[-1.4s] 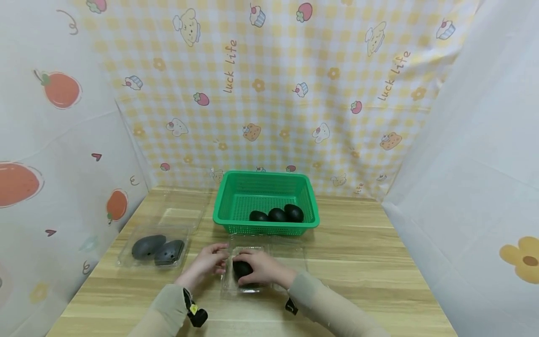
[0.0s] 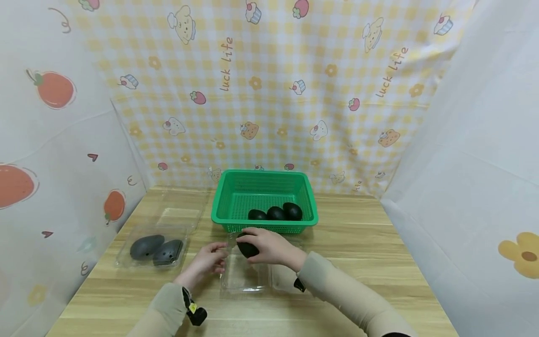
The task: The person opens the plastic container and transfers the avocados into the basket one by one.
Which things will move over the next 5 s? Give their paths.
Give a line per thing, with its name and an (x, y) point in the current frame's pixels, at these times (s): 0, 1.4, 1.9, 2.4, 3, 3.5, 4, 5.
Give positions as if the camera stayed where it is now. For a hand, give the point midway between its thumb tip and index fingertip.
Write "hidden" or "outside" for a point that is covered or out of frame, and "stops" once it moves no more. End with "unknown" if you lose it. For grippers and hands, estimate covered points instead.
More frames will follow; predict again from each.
dark avocado: (248, 246) (254, 225) (257, 217) (258, 209) (260, 203) (260, 198) (260, 192) (263, 194)
right hand: (238, 252) (245, 232) (247, 223) (249, 215) (250, 207) (250, 201) (250, 195) (252, 195)

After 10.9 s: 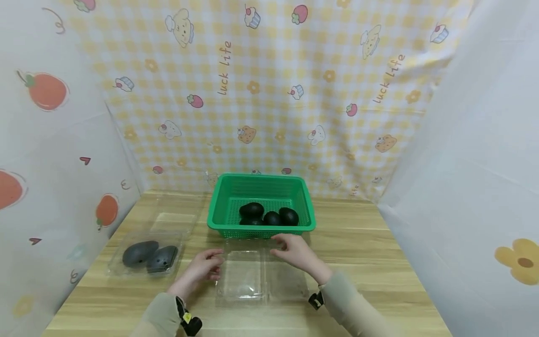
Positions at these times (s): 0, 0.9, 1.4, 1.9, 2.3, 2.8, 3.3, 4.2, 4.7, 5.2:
clear plastic clamshell container: (264, 272) (270, 275) (275, 274) (285, 272) (293, 272) (307, 273) (329, 273) (362, 249) (364, 233) (358, 227)
left hand: (219, 257) (226, 258) (228, 261) (212, 254) (185, 242) (158, 238) (155, 251) (156, 254) stops
right hand: (267, 246) (264, 260) (273, 258) (281, 257) (289, 257) (304, 260) (327, 260) (362, 237) (363, 217) (358, 213)

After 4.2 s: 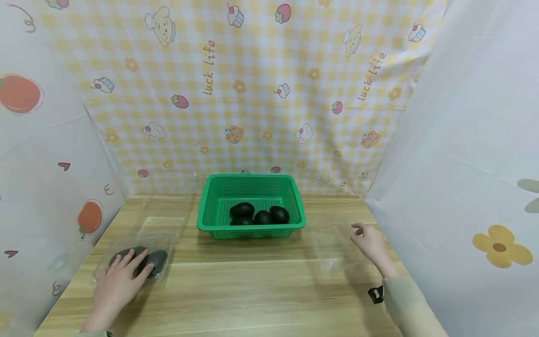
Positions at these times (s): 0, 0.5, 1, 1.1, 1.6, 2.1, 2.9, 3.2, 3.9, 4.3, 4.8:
clear plastic clamshell container: (351, 243) (353, 228) (347, 222) (345, 221) (340, 220) (336, 221) stops
right hand: (351, 232) (351, 212) (347, 209) (345, 209) (342, 210) (340, 214) (338, 215) (338, 216) (339, 216) (330, 217) (308, 222)

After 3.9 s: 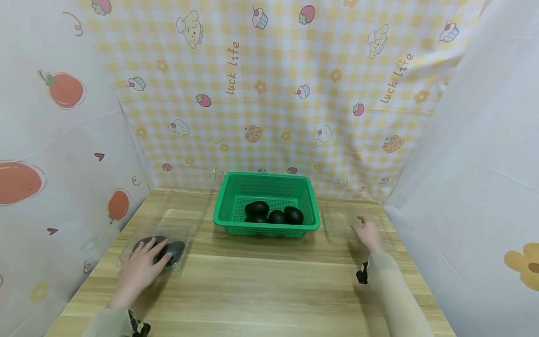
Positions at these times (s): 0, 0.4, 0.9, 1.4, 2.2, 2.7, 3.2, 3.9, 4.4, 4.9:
clear plastic container with two avocados: (157, 249) (158, 250) (161, 253) (164, 256) (173, 259) (182, 262) (194, 267) (209, 267) (219, 269) (228, 268)
right hand: (355, 220) (346, 221) (322, 224) (297, 234) (256, 252) (213, 267) (201, 273) (213, 276) (221, 277) (232, 277)

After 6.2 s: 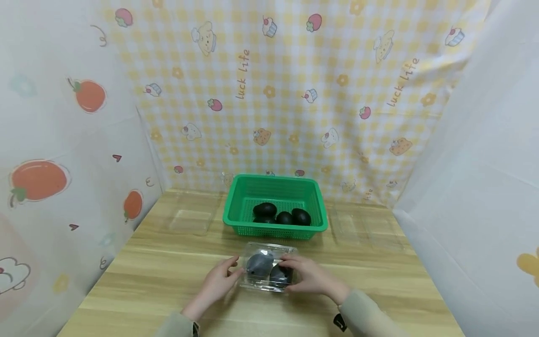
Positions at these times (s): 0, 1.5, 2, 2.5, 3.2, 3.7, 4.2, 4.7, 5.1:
right hand: (280, 279) (249, 277) (250, 276) (250, 275) (251, 272) stops

